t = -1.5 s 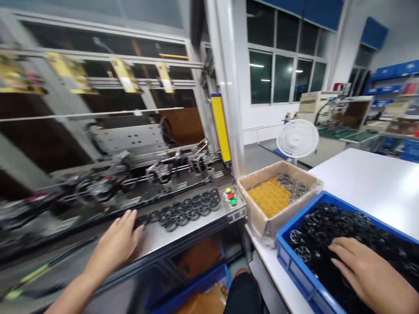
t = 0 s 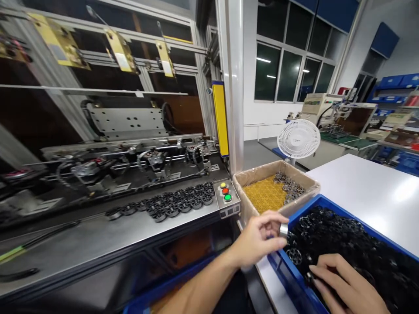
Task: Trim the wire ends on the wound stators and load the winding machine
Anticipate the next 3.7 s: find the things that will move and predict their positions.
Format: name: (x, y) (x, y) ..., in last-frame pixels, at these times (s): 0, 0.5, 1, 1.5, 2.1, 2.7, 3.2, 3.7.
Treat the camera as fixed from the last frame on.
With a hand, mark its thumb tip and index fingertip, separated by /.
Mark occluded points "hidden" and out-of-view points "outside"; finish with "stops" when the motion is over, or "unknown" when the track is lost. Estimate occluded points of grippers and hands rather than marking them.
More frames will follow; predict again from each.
steel stator core: (283, 230) outside outside outside (282, 292) (287, 293) (299, 311) outside
black plastic end cap: hidden outside outside outside (280, 294) (281, 291) (292, 308) outside
left hand: (291, 242)/(290, 222) outside/(320, 299) outside/(316, 300) outside/(318, 299) (293, 300)/(295, 270) outside/(294, 273) outside/(305, 291) outside/(311, 301)

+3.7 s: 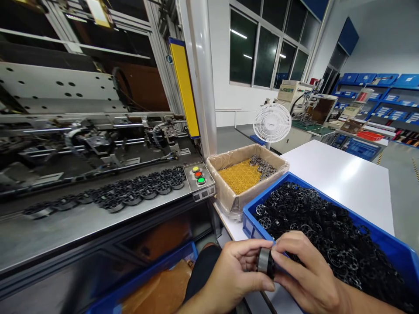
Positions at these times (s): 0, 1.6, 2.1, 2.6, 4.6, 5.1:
steel stator core: (264, 261) (70, 214) hidden hidden hidden hidden
steel stator core: hidden hidden hidden hidden (259, 270) (254, 262)
black plastic end cap: hidden hidden hidden hidden (275, 277) (268, 263)
left hand: (278, 297)/(274, 248) (72, 222)/(87, 207) (202, 171)/(204, 159) (258, 169)/(257, 164) (269, 299)/(267, 252) unknown

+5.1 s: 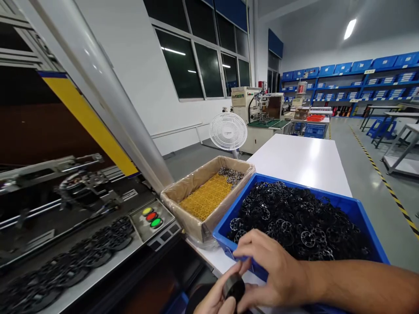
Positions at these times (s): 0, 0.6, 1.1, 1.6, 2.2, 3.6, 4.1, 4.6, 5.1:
steel stator core: (221, 297) (215, 289) (203, 289) (235, 291) (226, 296) (231, 298) outside outside hidden
black plastic end cap: (236, 289) (215, 295) (202, 289) (232, 291) (223, 296) (230, 304) hidden hidden hidden
black plastic end cap: hidden hidden hidden (240, 292) (231, 296) (239, 301) outside hidden hidden
right hand: outside/(234, 274) (269, 218)/(270, 219) (261, 214)/(264, 212) (246, 280)/(233, 289) (247, 291)/(225, 288) (239, 304)/(227, 282) outside/(235, 285) unknown

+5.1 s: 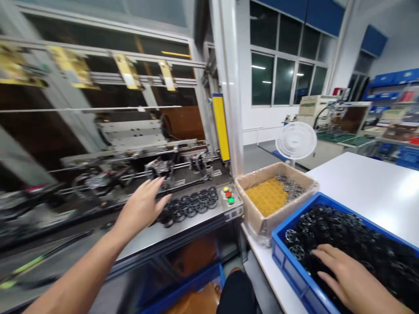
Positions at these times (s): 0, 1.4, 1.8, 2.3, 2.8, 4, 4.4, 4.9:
steel stator core: hidden (285, 281) outside (299, 312) (299, 312) (279, 295) (294, 305) (298, 311)
black plastic end cap: hidden (314, 283) outside outside outside (274, 298) (288, 303) (291, 308)
left hand: (172, 193)/(167, 180) outside/(294, 271) outside/(313, 307) outside/(306, 294) outside/(305, 292) (294, 305)/(293, 278) outside/(309, 289) outside/(309, 292)
right hand: (323, 270)/(313, 256) (323, 293)/(310, 282) outside outside/(309, 307) outside/(306, 306) (331, 256)/(326, 259) (320, 304)/(312, 300) outside/(306, 300)

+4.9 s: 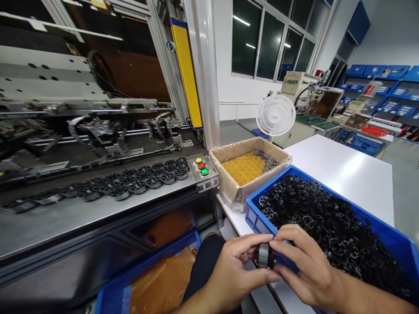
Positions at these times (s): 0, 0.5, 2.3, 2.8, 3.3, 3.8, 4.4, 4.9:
steel stator core: (264, 256) (262, 255) (65, 205) hidden hidden hidden hidden hidden
steel stator core: hidden hidden hidden hidden hidden hidden (208, 230) (252, 269)
left hand: (280, 286)/(274, 241) (277, 287)/(272, 241) (76, 201)/(71, 200) (222, 154)/(222, 145) (266, 171)/(266, 167) (268, 167)/(267, 164) (209, 236)/(217, 216) (261, 302)/(260, 253)

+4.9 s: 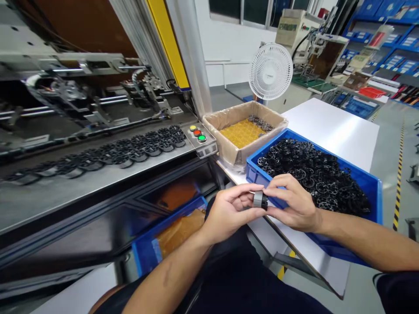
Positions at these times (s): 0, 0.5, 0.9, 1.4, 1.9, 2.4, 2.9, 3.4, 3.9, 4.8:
steel stator core: (258, 200) (255, 197) (256, 198) (257, 201) (235, 182) (248, 189) (256, 196) (255, 201) (197, 179) hidden
black plastic end cap: (265, 201) (263, 198) (262, 200) (263, 205) (234, 186) (243, 191) (251, 197) (250, 201) hidden hidden
black plastic end cap: hidden hidden hidden hidden hidden (271, 181) (263, 195) (260, 202) (201, 181) hidden
left hand: (266, 216)/(264, 190) (267, 216)/(262, 188) (267, 219)/(262, 190) (259, 210)/(263, 190) (242, 187)/(240, 177) (253, 198)/(254, 180) (268, 214)/(263, 183) (267, 220)/(264, 190) (194, 184)/(194, 172) (146, 159)/(140, 147)
right hand: (266, 208)/(263, 195) (265, 207)/(260, 190) (265, 209)/(260, 192) (263, 212)/(263, 186) (301, 170)/(297, 175) (274, 179)/(269, 177) (263, 205)/(264, 200) (264, 207)/(258, 197) (266, 201)/(259, 181) unknown

